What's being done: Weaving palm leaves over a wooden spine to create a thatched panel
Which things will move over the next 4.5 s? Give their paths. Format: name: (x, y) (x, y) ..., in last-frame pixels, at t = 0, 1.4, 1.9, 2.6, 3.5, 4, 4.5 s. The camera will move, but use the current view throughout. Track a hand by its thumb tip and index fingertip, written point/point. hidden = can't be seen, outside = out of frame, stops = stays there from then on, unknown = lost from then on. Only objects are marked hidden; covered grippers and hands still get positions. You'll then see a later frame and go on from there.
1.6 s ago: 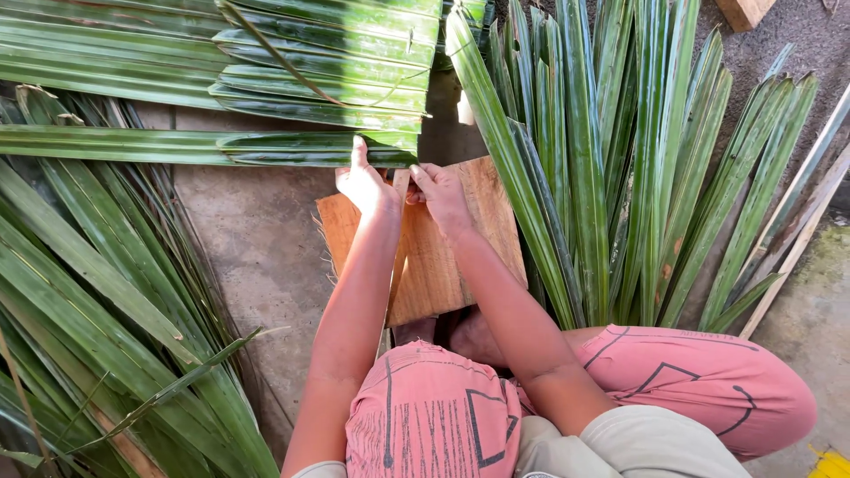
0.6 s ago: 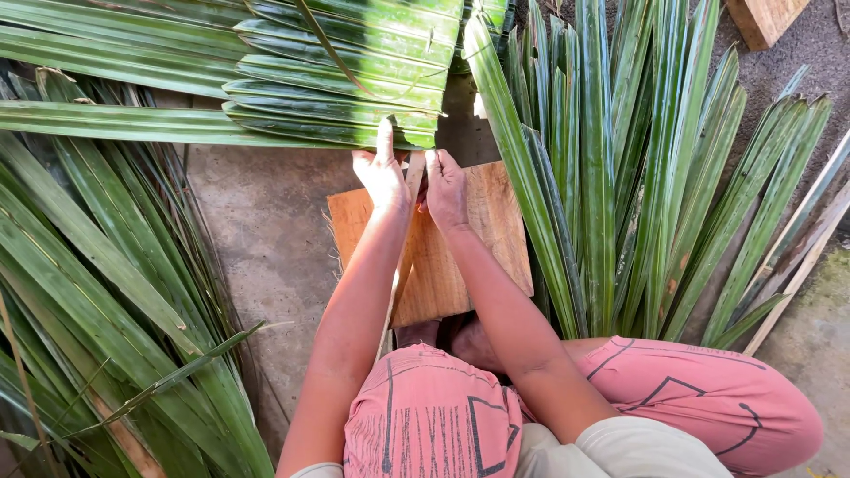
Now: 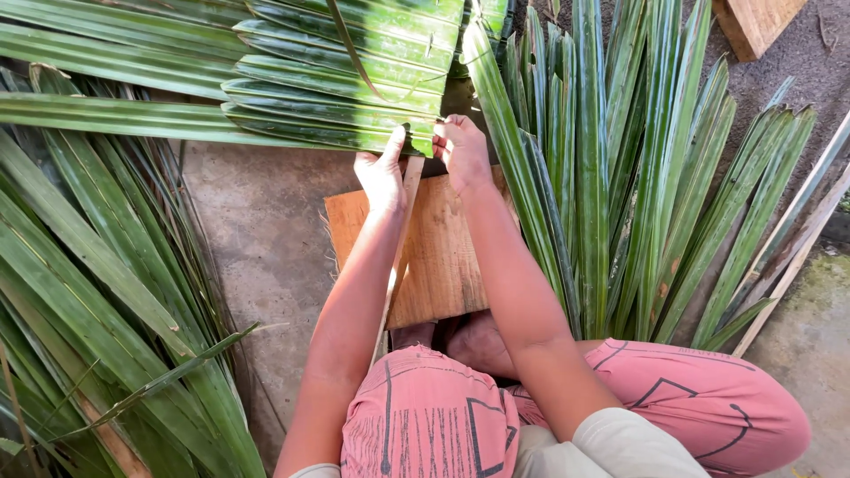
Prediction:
woven palm thatch panel: (348, 69) (325, 48) (339, 53) (347, 57) (343, 72) stops
wooden spine stick: (402, 219) (403, 191) (406, 186) (415, 187) stops
folded green palm leaf: (246, 125) (227, 117) (234, 117) (244, 112) stops
thin stitching strip: (353, 53) (355, 48) (391, 81) (402, 47) (436, 115) (429, 136) (423, 137)
left hand: (399, 125)/(383, 127) (387, 105)/(371, 111) (387, 109)/(373, 119) (398, 119)/(396, 120) (406, 108)/(390, 116) (403, 107)/(388, 118) (394, 119)/(396, 115)
right hand: (438, 125)/(445, 120) (420, 104)/(418, 104) (416, 97)/(414, 97) (474, 68)/(497, 35) (431, 102)/(434, 101) (427, 103)/(431, 109) (441, 114)/(427, 100)

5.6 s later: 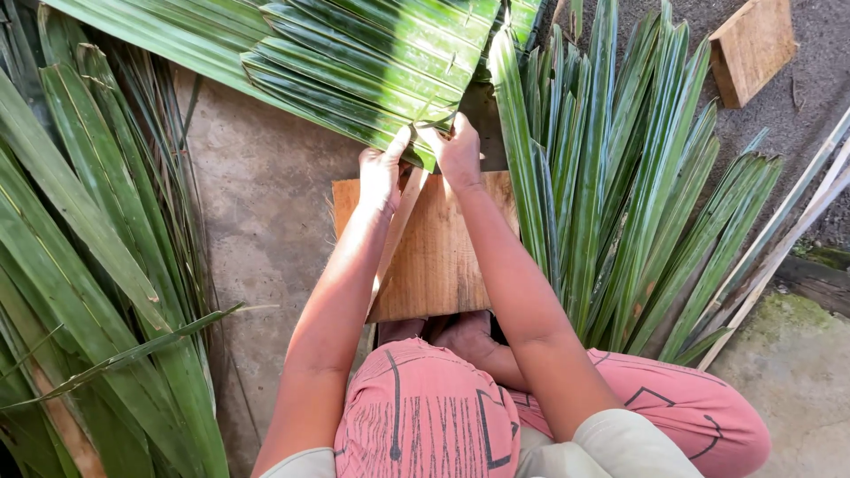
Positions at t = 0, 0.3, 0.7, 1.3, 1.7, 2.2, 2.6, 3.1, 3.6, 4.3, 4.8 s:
folded green palm leaf: (255, 89) (252, 91) (244, 92) stops
thin stitching strip: (432, 121) (435, 108) (423, 98) (409, 91) (405, 99) (423, 131) (421, 133) (423, 131) (422, 132) (425, 132) (430, 132)
left hand: (409, 130)/(403, 136) (410, 130)/(403, 130) (415, 118)/(397, 125) (412, 116)/(392, 127) (411, 115)/(393, 129) (413, 117)/(393, 125) stops
right hand: (425, 128)/(438, 119) (415, 122)/(432, 116) (468, 113)/(453, 108) (436, 118)/(429, 116) (437, 123)/(434, 132) (432, 124)/(430, 134) (433, 130)/(434, 134) (426, 133)/(418, 131) (426, 131)/(422, 132) (436, 125)/(431, 124) (438, 127)/(434, 126)

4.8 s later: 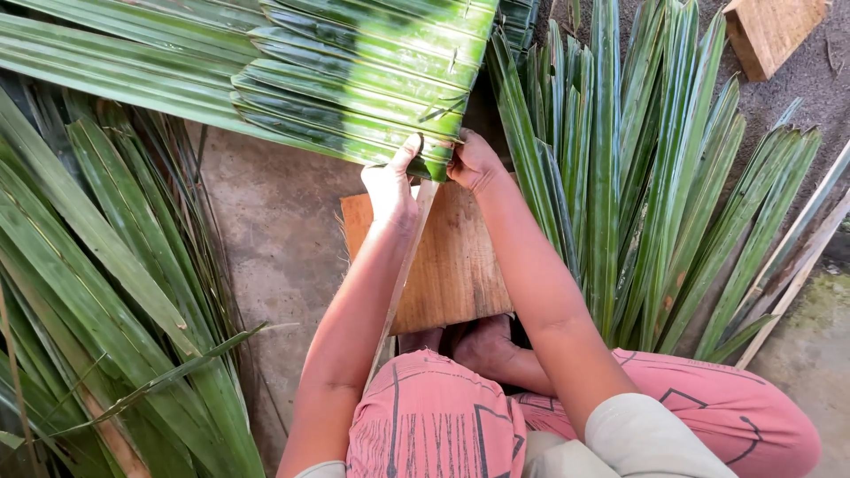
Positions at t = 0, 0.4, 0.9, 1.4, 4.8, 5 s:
woven palm thatch panel: (361, 80) (359, 85) (369, 70) (376, 82) (452, 8) (452, 8)
wooden spine stick: (412, 246) (414, 221) (420, 234) (424, 260) (634, 283) (634, 283)
folded green palm leaf: (250, 123) (249, 133) (260, 130) (274, 123) (694, 128) (694, 128)
thin stitching strip: (441, 138) (436, 143) (421, 168) (422, 209) hidden hidden
left hand: (422, 132)/(402, 138) (423, 132)/(403, 135) (422, 139)/(410, 142) (430, 122)/(410, 125) (366, 248)/(361, 228) (373, 234)/(366, 215)
right hand: (447, 133)/(443, 133) (450, 154)/(450, 141) (414, 187)/(417, 186) (432, 238)/(437, 273) unknown

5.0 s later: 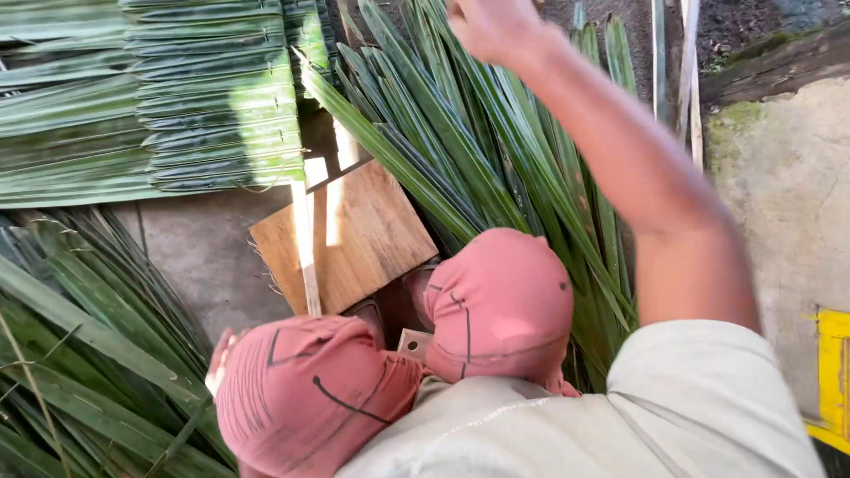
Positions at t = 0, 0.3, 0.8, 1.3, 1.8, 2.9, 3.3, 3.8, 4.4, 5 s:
woven palm thatch panel: (215, 93) (215, 93) (215, 93) (215, 93) (215, 93) (163, 215) (166, 206) stops
wooden spine stick: (305, 250) (305, 250) (305, 250) (305, 250) (305, 250) (281, 329) (283, 322) (277, 322) (286, 316) (290, 313)
long green palm leaf: hidden (436, 127) (427, 129) (411, 117) (426, 48) (304, 232) (301, 223) (293, 224) (299, 219) (305, 216)
left hand: (230, 329)/(223, 318) (166, 312)/(157, 301) (201, 316)/(196, 308) (197, 330)/(193, 320) (210, 341)/(202, 328) (221, 243)/(228, 252) (235, 237)/(245, 247) (260, 225)/(264, 233) (259, 220)/(269, 229) (268, 221)/(267, 227)
right hand: (467, 20)/(471, 42) (426, 125)/(441, 102) (419, 131)/(429, 109) (424, 124)/(425, 108) (428, 32)/outside (308, 232)/(304, 219) (306, 225)/(308, 214) (292, 230)/(290, 220) (298, 224)/(293, 213) (303, 221)/(295, 209)

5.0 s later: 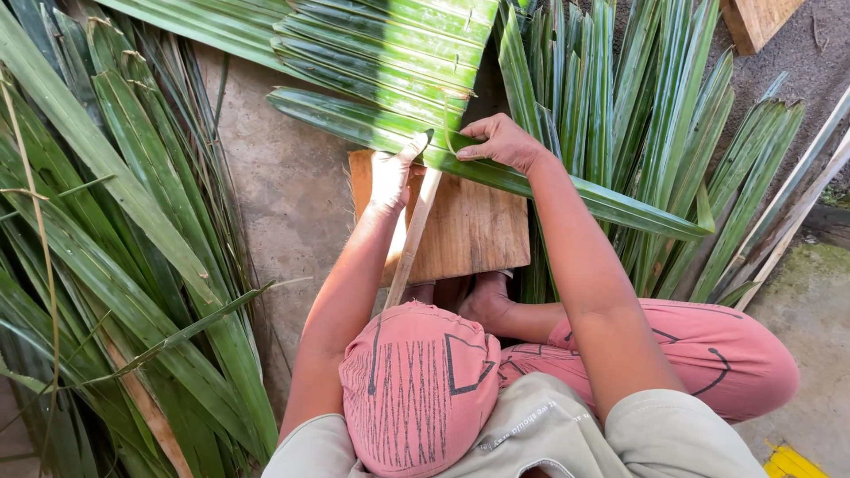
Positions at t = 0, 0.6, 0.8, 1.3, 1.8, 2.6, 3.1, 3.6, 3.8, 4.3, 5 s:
woven palm thatch panel: (380, 56) (392, 59) (397, 56) (397, 54) (391, 53) (384, 22) (398, 34) (371, 41) stops
wooden spine stick: (413, 239) (416, 236) (417, 236) (416, 235) (413, 234) (411, 230) (421, 228) (415, 222) stops
long green palm leaf: (458, 157) (468, 162) (476, 162) (479, 163) (483, 161) (292, 105) (274, 99) (265, 112) (264, 111) (274, 105) (268, 104)
thin stitching strip: (446, 130) (446, 130) (446, 130) (446, 130) (446, 130) (446, 130) (451, 133) (455, 136) (449, 142) (415, 153) (422, 129)
left hand: (426, 136)/(416, 139) (430, 139)/(421, 144) (429, 139)/(420, 145) (427, 138)/(420, 145) (420, 138)/(416, 143) (208, 96)/(169, 94) (415, 119)/(400, 117) (393, 120)/(387, 123) (394, 119)/(389, 123) stops
right hand: (456, 159)/(454, 144) (477, 147)/(484, 131) (469, 173)/(476, 158) (448, 156)/(466, 160) (441, 141)/(439, 144) (432, 132)/(432, 132) (445, 130)/(446, 127) (435, 126)/(456, 112) (437, 123)/(451, 101) (449, 115)/(458, 109) (448, 117)/(457, 116)

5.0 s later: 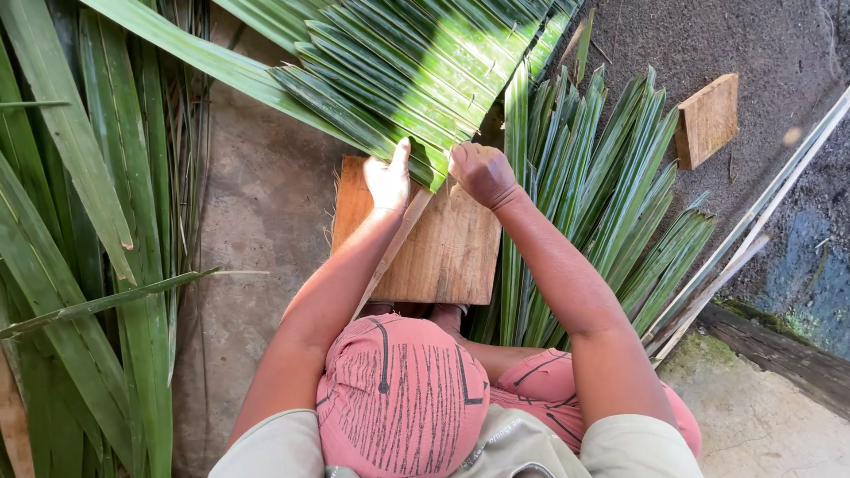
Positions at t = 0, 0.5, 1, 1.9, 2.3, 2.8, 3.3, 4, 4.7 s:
woven palm thatch panel: (418, 66) (415, 78) (413, 77) outside outside (474, 1) (428, 48) (418, 78) (421, 69)
wooden spine stick: (397, 242) (395, 255) (395, 254) (403, 256) (407, 251) (409, 256) (389, 247) (395, 253) (388, 269)
long green palm leaf: (286, 90) (288, 95) (287, 92) (285, 73) (281, 52) (288, 65) (274, 58) (293, 83) (294, 84)
thin stitching strip: (454, 166) (446, 197) (444, 195) (491, 159) (502, 156) (463, 150) (451, 167) (447, 152) (441, 150)
left hand: (407, 144)/(405, 150) (407, 149)/(404, 151) (410, 142)/(406, 145) (423, 150)/(419, 149) (431, 150)/(421, 143) (437, 150)/(426, 142) (411, 132)/(400, 128) (398, 134)/(394, 160) (370, 108)/(362, 99)
right hand: (456, 156)/(464, 158) (439, 198)/(429, 205) (446, 197)/(432, 206) (465, 161)/(475, 150) (474, 163)/(482, 140) (467, 152)/(482, 124) (470, 160)/(469, 164) (450, 173)/(440, 170) (444, 163)/(435, 170)

